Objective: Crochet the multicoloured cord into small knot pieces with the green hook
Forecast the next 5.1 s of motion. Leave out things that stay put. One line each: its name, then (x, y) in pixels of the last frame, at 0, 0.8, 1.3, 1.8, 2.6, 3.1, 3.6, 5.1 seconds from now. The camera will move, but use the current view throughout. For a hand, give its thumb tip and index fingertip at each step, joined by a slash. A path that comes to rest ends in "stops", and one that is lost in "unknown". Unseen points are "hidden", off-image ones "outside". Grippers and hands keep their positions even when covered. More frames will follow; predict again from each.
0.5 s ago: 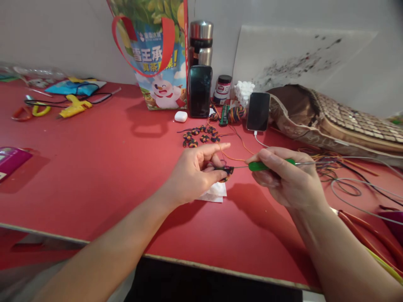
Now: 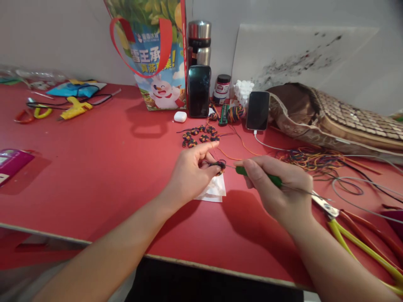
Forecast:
green-handled crochet hook: (261, 176) (243, 188) (248, 193) (268, 180) (259, 176) (247, 159) (251, 163) (272, 166)
multicoloured cord crochet piece: (219, 167) (222, 164) (220, 162) (220, 164) (231, 175) (227, 156) (226, 159) (221, 164)
left hand: (224, 168)/(220, 143) (229, 163)/(225, 144) (222, 161)/(222, 135) (219, 164)/(231, 145) (242, 174)/(243, 145) (232, 158)/(224, 132) (235, 159)/(224, 133) (229, 165)/(227, 138)
right hand: (244, 163)/(238, 180) (224, 181)/(218, 165) (230, 178)/(221, 169) (246, 169)/(238, 175) (254, 164)/(242, 168) (249, 150)/(239, 149) (248, 153)/(239, 150) (263, 152)/(256, 158)

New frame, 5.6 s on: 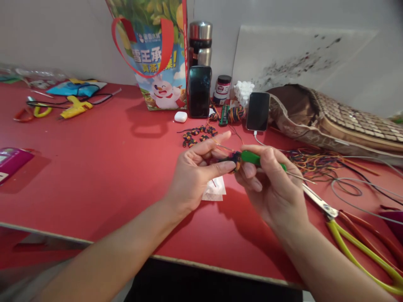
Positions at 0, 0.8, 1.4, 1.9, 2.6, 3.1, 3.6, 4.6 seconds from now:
green-handled crochet hook: (257, 160) (249, 171) (250, 166) (266, 167) (267, 171) (262, 178) (256, 182) (268, 182)
multicoloured cord crochet piece: (234, 160) (223, 164) (221, 163) (228, 174) (222, 170) (219, 169) (224, 169) (223, 163)
left hand: (242, 166)/(233, 136) (231, 158)/(222, 136) (229, 163)/(226, 138) (234, 177)/(237, 150) (229, 172)/(229, 148) (230, 172)/(227, 148) (236, 168)/(232, 149) (228, 161)/(229, 141)
right hand: (262, 150)/(245, 152) (238, 166)/(229, 151) (249, 155)/(234, 153) (262, 148)/(251, 162) (254, 153)/(244, 165) (246, 165)/(234, 172) (236, 180)/(224, 168) (248, 167)/(235, 173)

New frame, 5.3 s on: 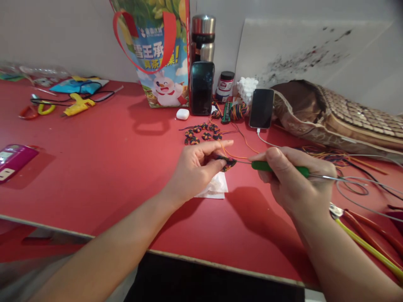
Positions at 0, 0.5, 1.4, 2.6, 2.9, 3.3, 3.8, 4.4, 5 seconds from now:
green-handled crochet hook: (275, 168) (274, 163) (278, 175) (250, 157) (260, 162) (267, 151) (271, 148) (273, 153) (273, 154)
multicoloured cord crochet piece: (228, 163) (232, 163) (227, 163) (228, 154) (228, 156) (232, 150) (238, 147) (241, 155) (238, 156)
left hand: (231, 164)/(238, 144) (238, 162)/(243, 142) (229, 162)/(236, 143) (238, 155)/(232, 136) (238, 157)/(229, 137) (246, 159)/(234, 129) (245, 155)/(238, 127) (235, 144)/(234, 134) (238, 152)/(232, 136)
right hand: (265, 149)/(251, 158) (275, 141)/(258, 158) (264, 155)/(248, 172) (252, 149)/(240, 148) (247, 156)/(239, 144) (265, 143)/(255, 137) (271, 137)/(259, 134) (255, 145)/(248, 143) (252, 149)/(246, 144)

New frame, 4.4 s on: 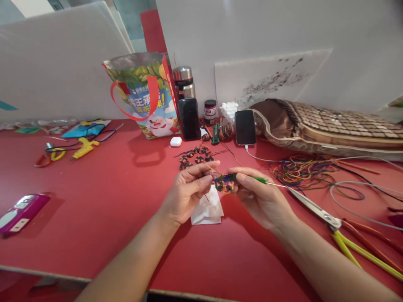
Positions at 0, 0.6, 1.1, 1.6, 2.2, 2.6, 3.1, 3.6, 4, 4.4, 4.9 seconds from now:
green-handled crochet hook: (252, 180) (252, 181) (244, 189) (244, 194) (239, 189) (247, 189) (241, 187) (241, 192) (239, 195) (240, 194) (239, 198)
multicoloured cord crochet piece: (225, 184) (223, 185) (219, 184) (219, 190) (215, 186) (221, 186) (217, 185) (218, 187) (221, 185) (219, 187) (217, 189)
left hand: (217, 176)/(218, 163) (221, 182)/(217, 165) (223, 182)/(217, 160) (224, 189)/(219, 164) (219, 183)/(214, 160) (227, 187)/(218, 162) (223, 181)/(216, 161) (225, 182)/(216, 158) (224, 181)/(216, 158) (221, 181)/(214, 158) (225, 184)/(217, 158)
right hand: (235, 175)/(231, 171) (233, 179)/(229, 173) (226, 185)/(219, 175) (229, 192)/(220, 182) (233, 186)/(222, 182) (238, 185)/(228, 177) (235, 183)/(224, 175) (233, 189)/(220, 179) (229, 191)/(217, 176) (230, 191)/(221, 175) (226, 197)/(214, 178)

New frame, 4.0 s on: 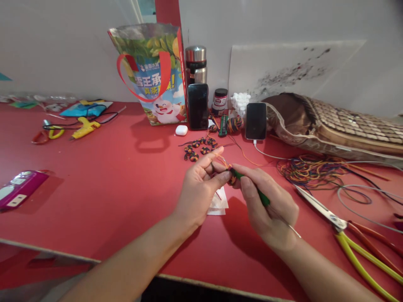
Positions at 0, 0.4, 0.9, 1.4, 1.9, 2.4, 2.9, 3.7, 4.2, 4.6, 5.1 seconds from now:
green-handled crochet hook: (253, 187) (254, 186) (253, 190) (257, 186) (263, 187) (269, 189) (275, 186) (256, 174) (254, 179) (258, 182) (251, 179)
multicoloured cord crochet piece: (231, 176) (230, 177) (228, 179) (225, 176) (224, 176) (223, 176) (222, 178) (234, 176) (225, 175) (231, 178) (224, 171)
left hand: (236, 172)/(227, 148) (235, 171)/(226, 147) (240, 175)/(230, 148) (232, 173)/(225, 147) (232, 172)/(225, 145) (230, 170)/(227, 145) (228, 173)/(228, 158) (241, 176)/(231, 150) (237, 173)/(227, 148) (241, 178)/(230, 150) (237, 173)/(227, 144)
right hand: (239, 182)/(231, 166) (241, 182)/(235, 165) (238, 189)/(229, 167) (243, 184)/(233, 168) (247, 185)/(238, 168) (254, 183)/(244, 172) (261, 182)/(251, 175) (258, 165)/(245, 163) (244, 175)/(237, 166) (248, 180)/(240, 169) (249, 174)/(233, 164)

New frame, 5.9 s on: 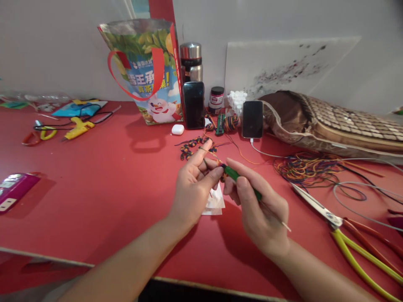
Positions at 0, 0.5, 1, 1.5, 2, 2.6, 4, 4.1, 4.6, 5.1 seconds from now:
green-handled crochet hook: (242, 183) (241, 183) (245, 185) (248, 183) (250, 184) (251, 185) (256, 195) (256, 194) (255, 196) (252, 196)
multicoloured cord crochet piece: (223, 172) (219, 175) (220, 174) (216, 172) (214, 171) (212, 170) (209, 171) stops
left hand: (228, 165)/(214, 138) (226, 169)/(215, 138) (224, 168)/(219, 140) (220, 166)/(216, 140) (219, 166)/(214, 137) (216, 164)/(213, 136) (211, 167)/(212, 137) stops
right hand: (239, 181)/(229, 161) (237, 182)/(223, 164) (238, 187)/(230, 165) (241, 186)/(233, 167) (243, 188)/(235, 167) (242, 187)/(235, 167) (240, 189)/(222, 174) (240, 189)/(223, 176) (237, 191)/(219, 179) (240, 193)/(218, 183)

